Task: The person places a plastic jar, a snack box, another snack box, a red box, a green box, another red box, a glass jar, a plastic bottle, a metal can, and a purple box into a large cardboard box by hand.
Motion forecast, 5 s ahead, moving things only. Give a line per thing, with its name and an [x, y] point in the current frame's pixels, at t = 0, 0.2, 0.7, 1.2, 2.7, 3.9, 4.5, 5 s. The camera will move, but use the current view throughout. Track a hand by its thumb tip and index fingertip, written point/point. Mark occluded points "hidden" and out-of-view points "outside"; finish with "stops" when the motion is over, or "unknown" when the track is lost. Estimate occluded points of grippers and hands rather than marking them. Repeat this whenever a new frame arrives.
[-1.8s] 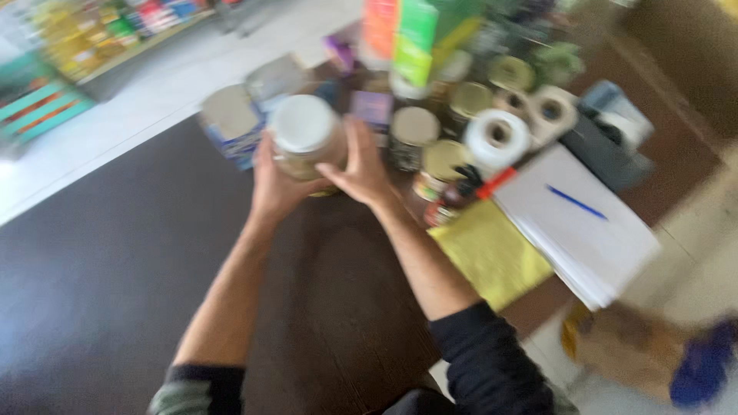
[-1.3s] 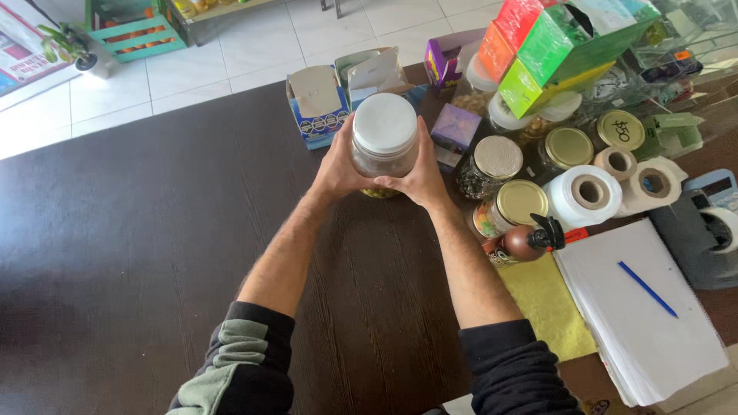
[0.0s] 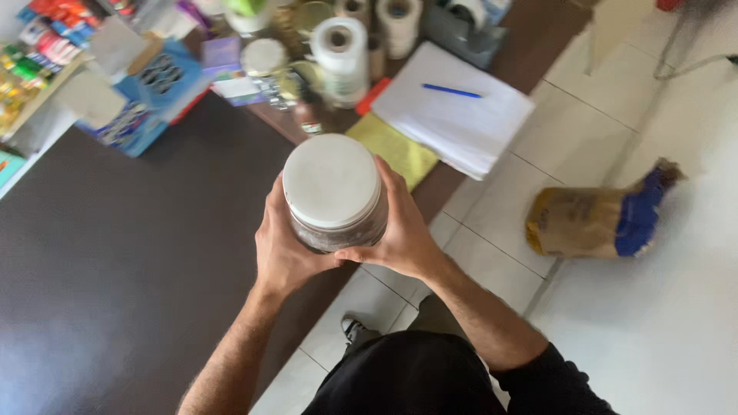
plastic jar with white lid: [334, 196] [448, 140] outside outside outside outside stops
left hand: [353, 258]/[280, 170] [446, 219]/[381, 122] [615, 76]/outside outside outside outside outside [435, 48]/[411, 36]
right hand: [339, 263]/[377, 157] [437, 220]/[492, 109] [595, 90]/outside outside outside outside outside [444, 27]/[417, 8]

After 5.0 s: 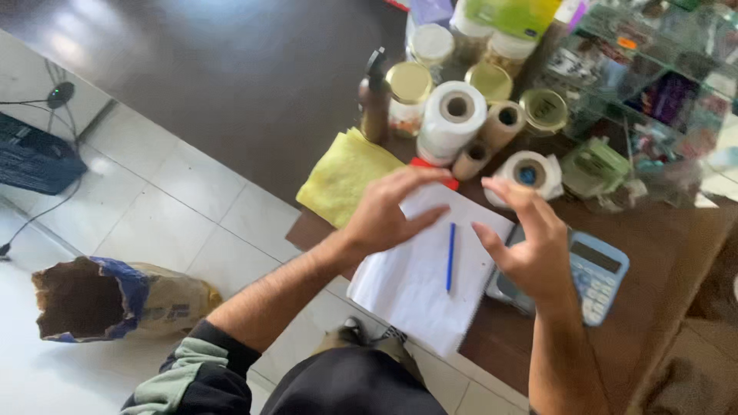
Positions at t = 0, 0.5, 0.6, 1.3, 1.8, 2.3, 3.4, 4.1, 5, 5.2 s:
small blue snack box with gold-wrapped sweets: hidden outside outside outside outside outside [680, 296] outside [653, 336] [632, 333]
left hand: [449, 217]/[453, 183] [353, 33]/outside [351, 16]/outside [369, 4]/outside [325, 29]/[319, 4] [302, 47]/[283, 23] [553, 340]/[572, 292] outside [622, 354]/[624, 344] [601, 342]/[601, 338]
right hand: [474, 222]/[487, 184] [349, 17]/outside outside [352, 14]/outside [341, 3]/outside [309, 9]/[341, 1] [654, 384]/outside outside [659, 364]/[680, 354] [636, 360]/[660, 350]

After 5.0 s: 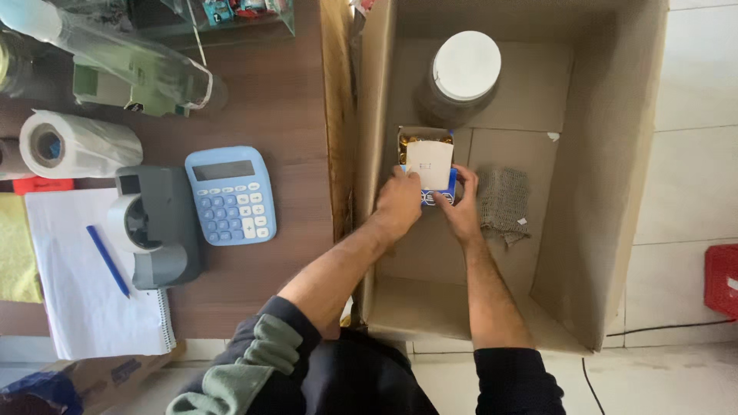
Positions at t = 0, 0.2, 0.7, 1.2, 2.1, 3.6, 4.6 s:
small blue snack box with gold-wrapped sweets: [426, 165] [422, 168] [425, 169] [402, 174] hidden hidden hidden
left hand: [412, 198]/[410, 188] [406, 193]/[405, 189] [416, 205]/[416, 187] [416, 256]/[413, 212] outside outside outside
right hand: [433, 193]/[455, 166] [426, 196]/[449, 170] [428, 196]/[453, 161] [414, 190]/[437, 149] outside outside outside

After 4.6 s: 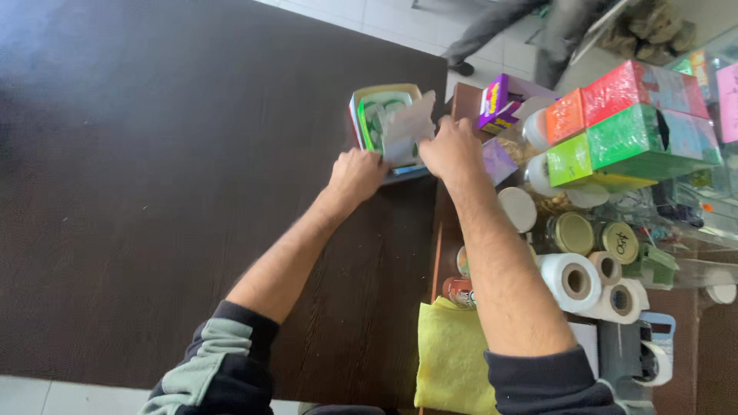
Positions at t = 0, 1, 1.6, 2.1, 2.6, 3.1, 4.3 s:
light blue snack box with green candy packs: [392, 130] [379, 174] [351, 206] [444, 263] outside outside [703, 397]
left hand: [388, 166]/[379, 171] [334, 167]/[334, 168] [300, 232]/[300, 216] [296, 263]/[308, 253] outside outside outside/[667, 390]
right hand: [424, 142]/[442, 128] [393, 205]/[410, 198] [361, 250]/[398, 210] [485, 397]/[528, 279] outside outside outside

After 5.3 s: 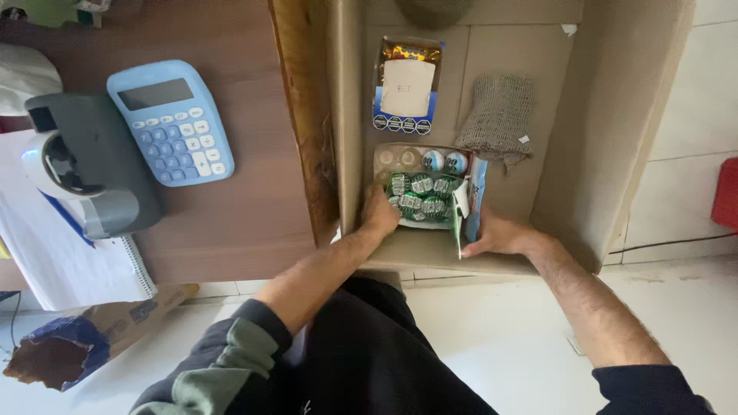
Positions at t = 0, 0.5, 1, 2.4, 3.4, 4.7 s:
light blue snack box with green candy packs: [429, 190] [418, 209] stops
green tea box: outside outside outside outside outside [456, 97]
left hand: [396, 209]/[382, 187] [402, 212]/[403, 191] [344, 225]/[360, 188] outside outside [344, 215]/[373, 170]
right hand: [459, 256]/[459, 199] [460, 207]/[500, 152] [373, 185]/[374, 121] unknown

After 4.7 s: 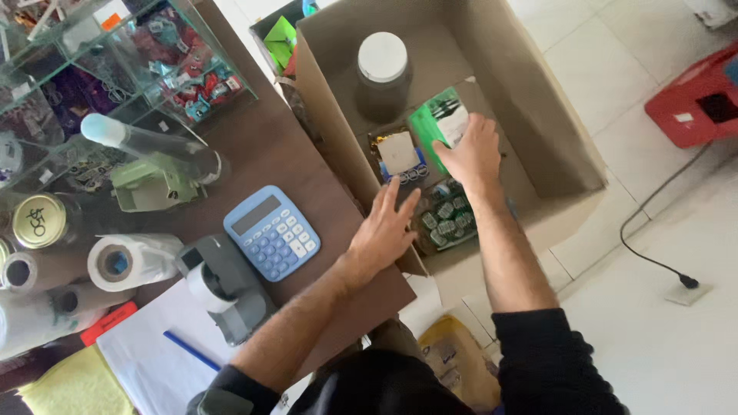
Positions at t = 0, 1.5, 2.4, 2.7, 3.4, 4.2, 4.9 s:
green tea box: [439, 124] hidden hidden hidden hidden hidden [431, 146]
red tea box: outside outside outside outside outside outside [429, 69]
left hand: [413, 234]/[417, 189] [61, 320]/outside outside outside outside outside [397, 203]/[377, 146]
right hand: [433, 147]/[469, 119] outside outside outside outside outside [427, 107]/[456, 44]

